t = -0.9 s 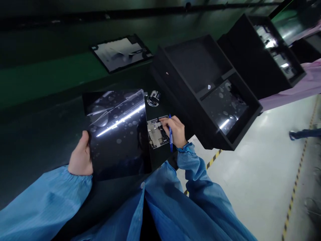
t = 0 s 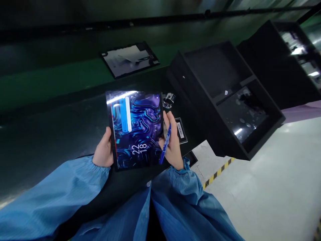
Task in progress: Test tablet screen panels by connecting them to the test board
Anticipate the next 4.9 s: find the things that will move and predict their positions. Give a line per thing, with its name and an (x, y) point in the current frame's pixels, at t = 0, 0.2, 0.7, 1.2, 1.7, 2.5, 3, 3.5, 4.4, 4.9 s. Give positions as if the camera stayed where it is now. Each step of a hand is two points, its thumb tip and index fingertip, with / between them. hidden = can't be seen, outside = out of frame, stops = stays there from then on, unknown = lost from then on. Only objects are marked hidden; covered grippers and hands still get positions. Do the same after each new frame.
tablet screen panel: (136, 130) (137, 130) (140, 130) (142, 131) (141, 131) (139, 146) (136, 146) (141, 142) (136, 130) (136, 129)
blue pen: (166, 143) (163, 143) (184, 123) (181, 119) (194, 151) (179, 117) (174, 103) (174, 104) (191, 105) (146, 144)
clear protective film: (136, 130) (137, 130) (140, 130) (141, 131) (138, 121) (110, 118) (103, 104) (103, 101) (140, 138) (136, 130)
left hand: (111, 129)/(124, 123) (111, 129)/(122, 123) (112, 128)/(125, 124) (116, 128)/(132, 129) (115, 126)/(130, 125) (121, 129)/(134, 131) unknown
right hand: (155, 138)/(169, 112) (145, 143)/(168, 112) (172, 110)/(176, 97) (170, 102)/(170, 109) (173, 141)/(175, 145) (157, 123)/(167, 82) (164, 94)/(160, 82) (163, 96)/(160, 86) (188, 92)/(181, 87) (133, 150)/(129, 137)

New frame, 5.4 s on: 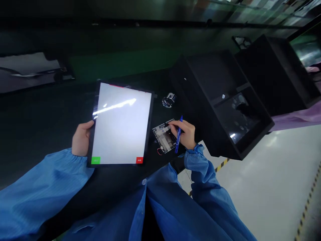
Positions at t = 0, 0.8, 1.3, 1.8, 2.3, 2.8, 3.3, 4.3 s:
tablet screen panel: (121, 125) (120, 126) (120, 126) (94, 109) (117, 80) (140, 50) (103, 51) (103, 51)
tablet screen panel: (238, 117) (238, 117) (238, 117) (238, 117) (238, 117) (238, 117) (238, 117) (255, 52)
blue pen: (179, 135) (167, 143) (160, 142) (174, 113) (172, 116) (194, 146) (184, 149) (188, 146)
clear protective film: (121, 125) (121, 127) (121, 126) (98, 130) hidden hidden hidden hidden
left hand: (96, 123)/(99, 120) (92, 128)/(92, 122) (92, 125)/(90, 124) (64, 106)/(60, 107) (126, 29)/(128, 5) (160, 56)/(158, 47) (236, 145)/(247, 142) (234, 49)/(253, 22)
right hand: (171, 124)/(167, 125) (161, 139)/(160, 138) (158, 141)/(158, 137) (170, 106)/(171, 98) (168, 105)/(168, 98) (192, 132)/(188, 133) (185, 135)/(184, 129) (190, 132)/(186, 130)

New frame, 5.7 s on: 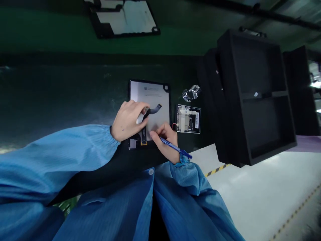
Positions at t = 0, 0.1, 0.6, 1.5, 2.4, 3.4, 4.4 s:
blue pen: (175, 147) (177, 146) (175, 145) (184, 130) (196, 125) (196, 130) (192, 132)
left hand: (148, 117)/(150, 110) (145, 115)/(149, 109) (144, 115)/(149, 109) (160, 124)/(152, 131) (170, 113)/(171, 109) (177, 117)/(177, 118) (177, 119)/(176, 120)
right hand: (150, 131)/(159, 137) (152, 132)/(161, 140) (154, 132)/(162, 142) (163, 115)/(160, 116) (179, 108)/(182, 107) (190, 114)/(187, 109) (183, 119)/(185, 111)

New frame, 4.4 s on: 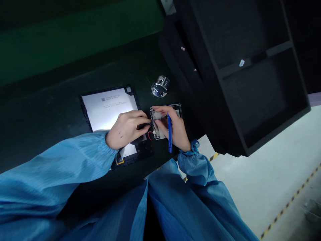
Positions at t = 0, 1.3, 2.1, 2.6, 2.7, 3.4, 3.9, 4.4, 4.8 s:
tablet screen panel: (115, 125) (114, 130) (128, 136) (114, 122) (115, 122) (116, 126) (119, 124) (126, 122) (131, 126)
blue pen: (170, 133) (158, 143) (185, 141) (178, 129) (178, 128) (155, 148) (147, 146) (179, 133) (174, 125)
clear protective film: hidden hidden (132, 151) (114, 122) (115, 122) (116, 126) (119, 124) (126, 122) (125, 129)
left hand: (150, 123)/(151, 123) (67, 140)/(83, 134) unknown
right hand: (156, 120)/(154, 111) (149, 159)/(137, 115) (155, 125)/(151, 98) (174, 112)/(171, 116) (172, 112)/(170, 118) (138, 140)/(156, 103) (126, 143)/(151, 100) (158, 109)/(168, 85) (157, 91)/(164, 107)

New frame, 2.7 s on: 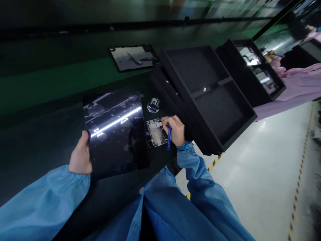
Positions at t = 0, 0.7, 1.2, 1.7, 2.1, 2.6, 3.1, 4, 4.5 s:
tablet screen panel: (116, 135) (121, 135) (123, 133) (126, 133) (131, 135) (130, 137) (131, 145) (126, 147) (137, 143)
blue pen: (170, 135) (154, 148) (147, 147) (170, 133) (166, 128) (176, 160) (160, 113) (163, 109) (168, 107)
clear protective film: (116, 135) (121, 135) (123, 133) (126, 133) (129, 136) (124, 135) (105, 143) (82, 111) (80, 103)
left hand: (91, 129)/(93, 128) (96, 130)/(110, 128) (96, 133)/(108, 127) (96, 133)/(109, 127) (101, 134)/(120, 133) (103, 135)/(120, 133) (111, 136)/(125, 140) unknown
right hand: (164, 123)/(163, 127) (140, 143)/(152, 114) (130, 146)/(148, 113) (154, 118)/(160, 102) (153, 106)/(158, 116) (153, 152)/(160, 153) (123, 95)/(133, 98) (151, 95)/(145, 91) (157, 92)/(145, 89)

